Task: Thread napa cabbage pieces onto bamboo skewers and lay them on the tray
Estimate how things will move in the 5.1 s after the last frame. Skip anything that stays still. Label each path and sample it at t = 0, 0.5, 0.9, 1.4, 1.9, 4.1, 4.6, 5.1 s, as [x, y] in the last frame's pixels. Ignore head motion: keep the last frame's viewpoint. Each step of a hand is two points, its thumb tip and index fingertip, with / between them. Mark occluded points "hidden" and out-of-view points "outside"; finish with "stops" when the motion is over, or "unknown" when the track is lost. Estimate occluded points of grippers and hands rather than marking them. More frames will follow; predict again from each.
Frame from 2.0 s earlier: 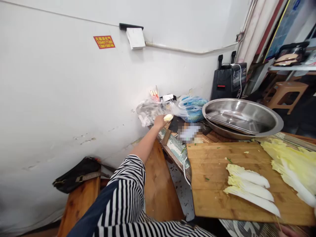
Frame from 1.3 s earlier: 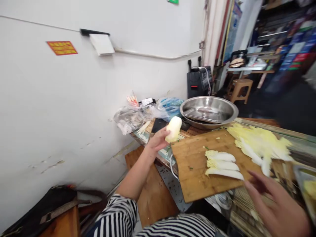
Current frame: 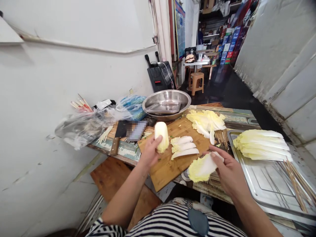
small napa cabbage heart: [161, 136] [148, 128] stops
whole curled cabbage leaf: [204, 167] [198, 161] [167, 146] [171, 147] [175, 151] [162, 136] stops
skewer of cabbage pieces: [184, 147] [184, 147] [184, 146] [203, 153] hidden hidden [233, 181] [224, 174]
left hand: [164, 135]/[165, 134] [192, 165]/[188, 144] [170, 146]/[170, 142] [176, 139]/[176, 139] [178, 144]/[182, 140] [203, 134]/[204, 134] [200, 137]/[198, 138] [195, 149]/[193, 147]
right hand: [210, 151]/[207, 146] [207, 152]/[201, 149] [194, 156]/[197, 151] [223, 167]/[221, 153] unknown

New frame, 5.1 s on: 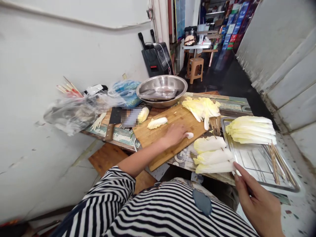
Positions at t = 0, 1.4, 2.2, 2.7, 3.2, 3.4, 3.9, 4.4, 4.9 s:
skewer of cabbage pieces: [213, 156] [213, 160] [212, 159] [211, 160] [213, 157] [214, 155] [260, 125] [261, 126] [253, 129]
small cabbage piece: [189, 135] [201, 131] [205, 134] [205, 136] [206, 139] [209, 134] [265, 109] [271, 110] [260, 118]
left hand: [188, 135]/[187, 133] [202, 130]/[202, 135] [206, 135]/[208, 136] [206, 137]/[208, 135] [210, 139]/[211, 139] [201, 133]/[203, 124] [180, 132]/[178, 128] [181, 136]/[180, 134] [181, 137]/[178, 134]
right hand: [237, 178]/[234, 165] [236, 186]/[232, 177] [235, 187]/[232, 177] [233, 188]/[230, 179] unknown

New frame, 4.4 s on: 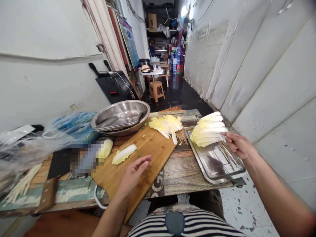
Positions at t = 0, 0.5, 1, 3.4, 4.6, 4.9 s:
small cabbage piece: [211, 117] [208, 122] [208, 123] hidden hidden hidden
pile of cut cabbage leaves: [166, 125] [166, 125] [166, 125] hidden [158, 132] [158, 132]
thin bamboo skewer: hidden hidden hidden hidden [175, 110] [165, 108]
left hand: [151, 161]/[151, 157] [152, 161]/[150, 159] [148, 163]/[148, 160] [150, 166]/[156, 164] [151, 166]/[156, 164] [141, 159]/[146, 154]
right hand: [223, 131]/[221, 137] [217, 147]/[220, 144] [217, 146]/[222, 139] unknown

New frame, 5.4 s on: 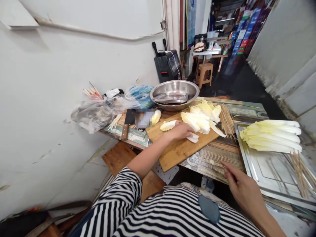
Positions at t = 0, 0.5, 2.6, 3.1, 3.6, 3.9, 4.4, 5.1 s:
thin bamboo skewer: [217, 160] [222, 154] [216, 159] [213, 158] [216, 156] [213, 151] stops
narrow cabbage strip: [192, 140] [192, 140] [192, 140] [192, 140] [195, 147] [198, 153] stops
left hand: [192, 135]/[194, 133] [198, 128]/[197, 128] [137, 124]/[137, 114] [172, 132]/[174, 128] [188, 140]/[189, 141] [210, 145]/[207, 151] [208, 141]/[204, 145] [209, 143]/[205, 146]
right hand: [226, 170]/[220, 162] [232, 172]/[225, 162] [223, 176]/[219, 162] [222, 172]/[217, 162] [225, 168]/[219, 161] [225, 165]/[216, 156] [226, 166]/[219, 156] [226, 166]/[219, 156]

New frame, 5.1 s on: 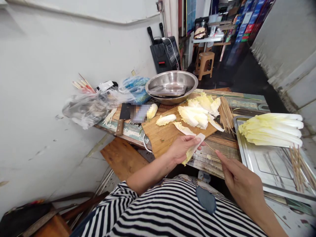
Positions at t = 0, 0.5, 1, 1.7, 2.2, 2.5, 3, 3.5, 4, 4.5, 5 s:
thin bamboo skewer: [210, 146] [211, 148] [212, 150] [212, 150] [220, 149] [218, 148] [215, 150] [216, 152] [216, 152] [218, 153] [215, 151]
narrow cabbage strip: [194, 147] [197, 148] [200, 149] [213, 156] [212, 159] [210, 159] [208, 161] [211, 161] [212, 163] [214, 168] [209, 166]
narrow cabbage strip: [184, 128] [184, 128] [184, 128] [184, 128] [189, 134] [179, 142] [185, 142] [190, 143] [191, 143] [194, 146] [194, 148]
left hand: [205, 139]/[201, 142] [207, 141]/[205, 145] [211, 145]/[208, 150] [222, 160]/[221, 163] [189, 137]/[190, 135] [188, 139]/[185, 130] [194, 133]/[195, 136] [202, 134]/[199, 137] [204, 135]/[199, 139] [204, 140]/[201, 144] [209, 147]/[204, 151]
right hand: [223, 162]/[215, 152] [224, 164]/[217, 153] [225, 165]/[215, 155] [224, 165]/[218, 164] [229, 163]/[224, 160] [226, 163]/[222, 161] [223, 164]/[219, 161] [227, 167]/[221, 162] [229, 168]/[222, 163] [231, 169]/[223, 164] [224, 165]/[218, 163]

